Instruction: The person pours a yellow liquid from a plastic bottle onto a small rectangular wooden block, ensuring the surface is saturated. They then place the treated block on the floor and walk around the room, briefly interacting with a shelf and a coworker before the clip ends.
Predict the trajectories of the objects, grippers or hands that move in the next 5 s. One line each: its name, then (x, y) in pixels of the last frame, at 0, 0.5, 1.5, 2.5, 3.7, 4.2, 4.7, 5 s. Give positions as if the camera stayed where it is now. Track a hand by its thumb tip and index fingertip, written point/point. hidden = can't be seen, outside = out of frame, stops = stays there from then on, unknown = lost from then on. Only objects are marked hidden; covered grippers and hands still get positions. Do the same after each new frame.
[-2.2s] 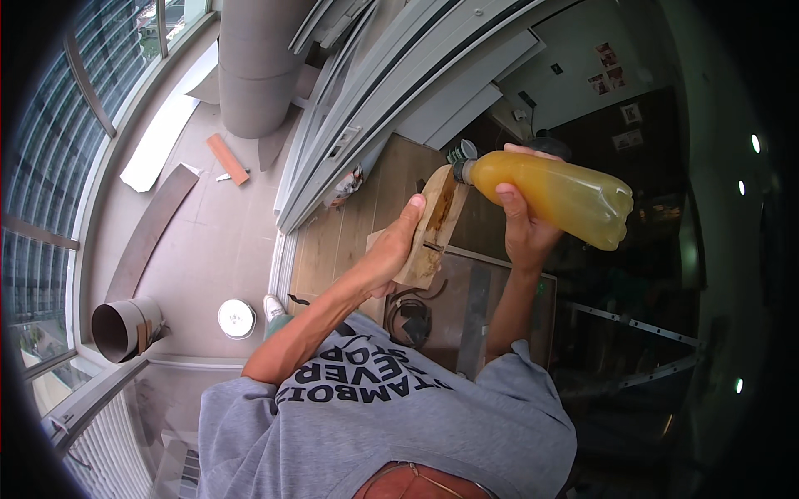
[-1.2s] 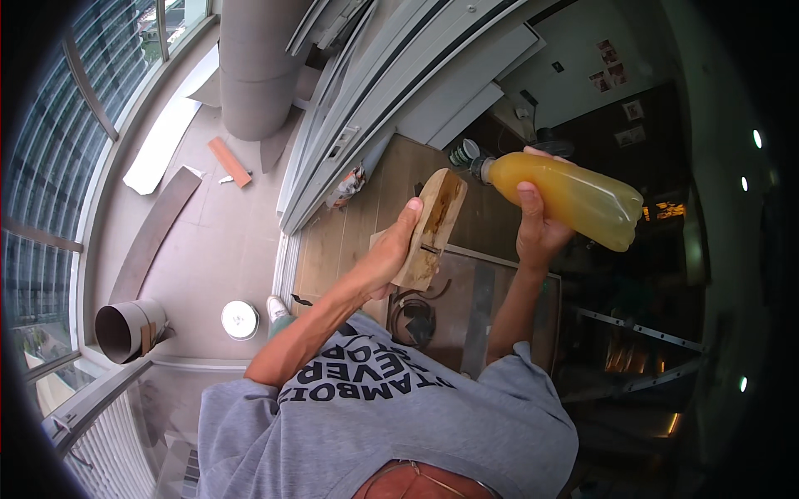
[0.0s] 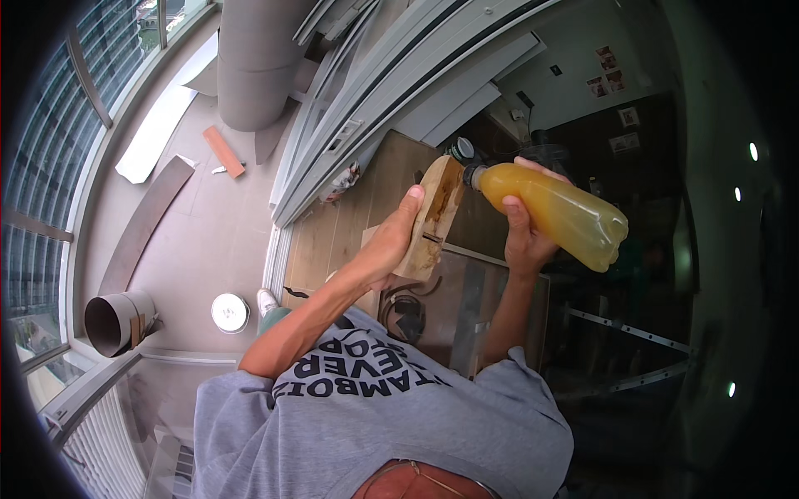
wooden block hand plane: (432, 217) (434, 221) (427, 213) (425, 193) (421, 193) (428, 202) stops
plastic bottle of yellow liquid: (551, 211) (554, 210) (539, 215) (529, 181) (520, 226) (523, 235) (518, 237) (520, 221)
left hand: (415, 184)/(446, 218) (421, 189)/(448, 223) (408, 183)/(436, 215) (402, 162)/(437, 197) (398, 162)/(435, 198) (404, 172)/(439, 206) (413, 176)/(443, 206) (414, 174)/(445, 205)
right hand: (506, 196)/(534, 169) (510, 195)/(537, 169) (483, 206)/(513, 174) (521, 183)/(520, 155) (467, 219)/(490, 186) (463, 231)/(499, 188) (457, 234)/(490, 187) (457, 223)/(489, 177)

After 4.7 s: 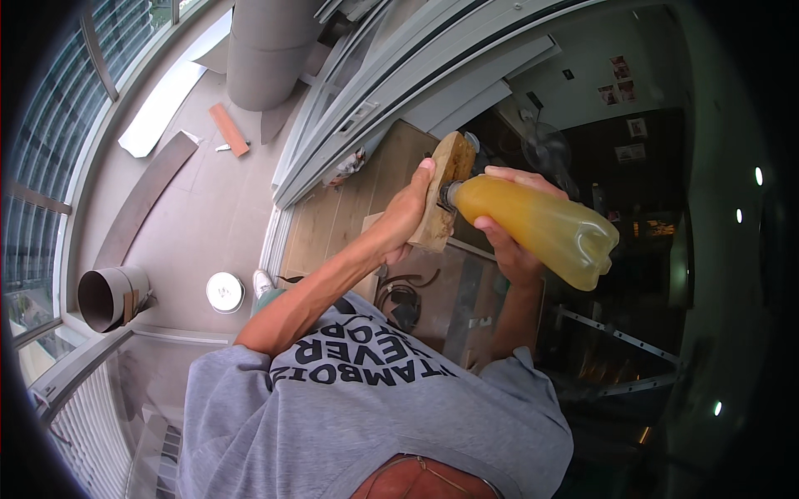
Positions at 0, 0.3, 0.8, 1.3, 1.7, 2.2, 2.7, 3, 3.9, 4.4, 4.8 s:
wooden block hand plane: (442, 192) (441, 189) (437, 181) (436, 174) (443, 172) (450, 177) (453, 179) (452, 179) (458, 190) (446, 177) (449, 176)
plastic bottle of yellow liquid: (536, 226) (539, 210) (539, 202) (556, 207) (545, 194) (554, 222) (561, 234) (559, 248) (551, 280) (540, 293) (538, 279)
left hand: (430, 160)/(456, 192) (431, 157)/(458, 191) (418, 147)/(447, 187) (417, 142)/(446, 177) (422, 140)/(454, 173) (427, 144)/(461, 180) (431, 146)/(464, 176) (440, 144)/(461, 174) (442, 156)/(465, 180) (425, 148)/(452, 172) (429, 146)/(461, 160)
right hand: (476, 218)/(511, 174) (476, 208)/(511, 164) (485, 192)/(509, 164) (508, 198)/(530, 167) (555, 195)/(540, 168) (543, 222)/(554, 187) (534, 233)/(566, 191) (523, 250)/(564, 202) (500, 279)/(551, 232) (494, 297)/(541, 239) (489, 275)/(531, 225)

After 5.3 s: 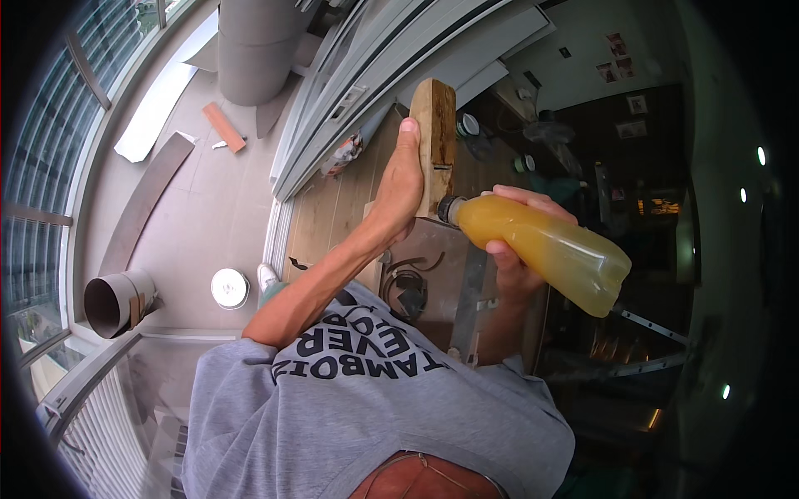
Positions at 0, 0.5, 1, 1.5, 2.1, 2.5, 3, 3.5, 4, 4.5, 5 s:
wooden block hand plane: (434, 148) (428, 143) (437, 146) (437, 140) (441, 146) (434, 145) (421, 131) (419, 123) stops
plastic bottle of yellow liquid: (541, 247) (549, 232) (548, 220) (550, 218) (545, 242) (537, 245) (542, 217) (530, 210) (537, 197) (533, 206) (545, 195)
left hand: (409, 119)/(445, 131) (401, 120)/(435, 127) (411, 121)/(446, 130) (412, 111)/(444, 121) (418, 120)/(448, 129) (409, 120)/(443, 126) (390, 109)/(427, 114) (388, 102)/(425, 107) (386, 98)/(421, 99) (385, 100)/(420, 101) (379, 98)/(421, 109)
right hand: (485, 247)/(532, 194) (503, 228)/(545, 187) (499, 217)/(537, 174) (513, 218)/(541, 172) (497, 239)/(543, 184) (489, 243)/(535, 185) (493, 217)/(528, 173) (477, 211)/(521, 163) (497, 193)/(525, 156) (490, 206)/(527, 160) (511, 189)/(534, 155)

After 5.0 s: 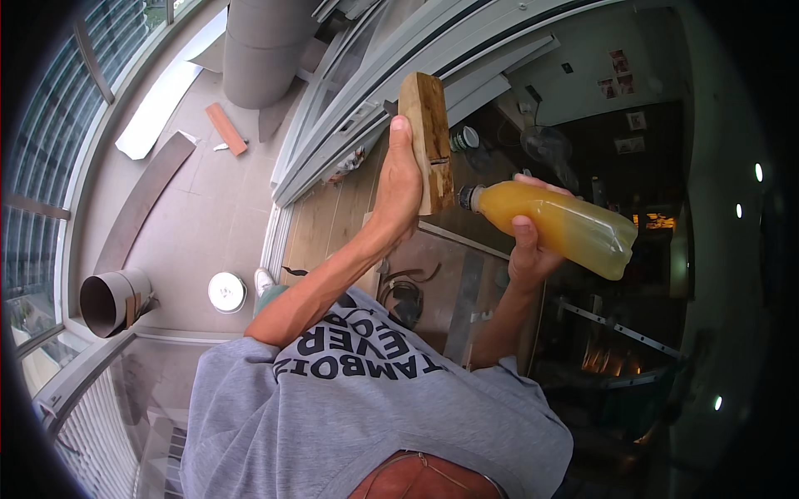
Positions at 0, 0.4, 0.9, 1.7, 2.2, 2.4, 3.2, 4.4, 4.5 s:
wooden block hand plane: (428, 142) (438, 149) (441, 157) (447, 166) (454, 182) (453, 183) (457, 169) stops
plastic bottle of yellow liquid: (553, 225) (554, 237) (557, 227) (567, 242) (572, 258) (574, 261) (570, 253) (572, 269) (568, 282)
left hand: (396, 120)/(434, 130) (409, 124)/(446, 134) (412, 133)/(448, 140) (419, 139)/(456, 160) (429, 156)/(460, 171) (429, 163)/(454, 160) (434, 162)/(459, 155) stops
right hand: (522, 219)/(544, 184) (512, 238)/(550, 191) (508, 226)/(551, 182) (533, 234)/(556, 193) (536, 252)/(567, 208) (553, 256)/(572, 214) (554, 240)/(575, 212) (547, 253)/(579, 226) (543, 260)/(580, 229)

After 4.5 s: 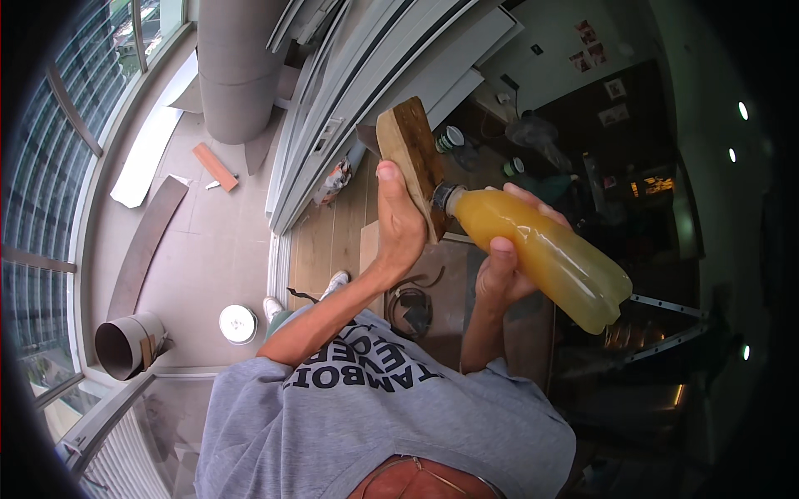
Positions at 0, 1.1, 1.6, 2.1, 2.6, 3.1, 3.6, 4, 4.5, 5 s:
wooden block hand plane: (416, 166) (423, 184) (422, 177) (417, 171) (408, 166) (418, 171) (419, 173) (406, 164) (422, 176) (430, 179)
plastic bottle of yellow liquid: (539, 253) (548, 267) (550, 254) (543, 258) (542, 254) (539, 242) (543, 236) (535, 239) (554, 211) (564, 202)
left hand: (386, 165)/(419, 150) (394, 182)/(424, 162) (390, 167)/(422, 160) (386, 161)/(420, 154) (374, 147)/(416, 150) (386, 152)/(422, 157) (388, 154)/(427, 160) (373, 140)/(421, 156) (394, 146)/(436, 171) (403, 150)/(443, 177)
right hand: (506, 235)/(544, 198) (500, 256)/(545, 214) (513, 246)/(550, 200) (493, 258)/(547, 203) (489, 266)/(541, 204) (478, 235)/(521, 195) (485, 226)/(508, 198) (477, 248)/(513, 195) (513, 201)/(538, 170) (500, 185)/(534, 153)

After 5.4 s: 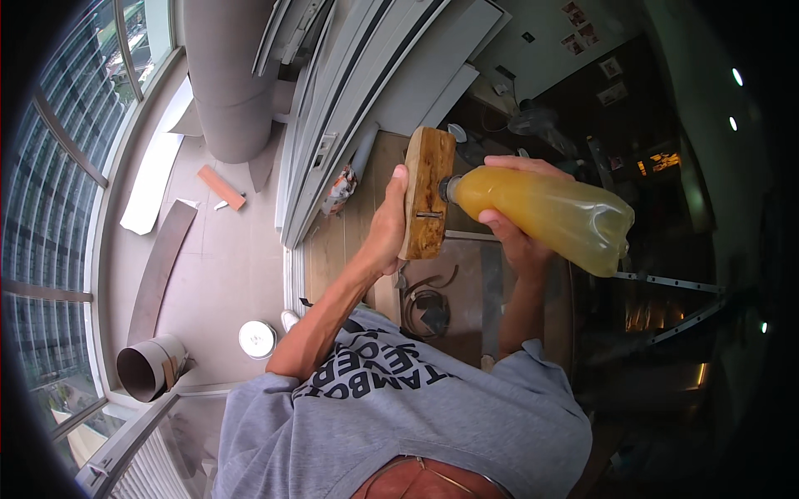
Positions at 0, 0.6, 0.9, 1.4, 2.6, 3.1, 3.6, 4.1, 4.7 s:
wooden block hand plane: (427, 193) (429, 201) (424, 202) (438, 217) (431, 209) (468, 190) (511, 184) (544, 194) (557, 176)
plastic bottle of yellow liquid: (542, 213) (529, 203) (525, 218) (576, 191) (577, 196) (584, 180) (591, 203) (602, 224) (603, 205)
left hand: (397, 168)/(438, 186) (405, 178)/(440, 193) (400, 178)/(437, 189) (415, 193)/(445, 208) (413, 177)/(452, 212) (461, 160)/(483, 195) (507, 161)/(520, 190) (544, 174)/(548, 200) (556, 159)/(560, 180)
right hand: (477, 205)/(504, 163) (456, 205)/(484, 157) (459, 214)/(485, 169) (517, 176)/(539, 149) (536, 185)/(547, 169) (553, 172)/(561, 161) (572, 193)/(581, 183) (590, 212)/(598, 207) (592, 196)/(596, 193)

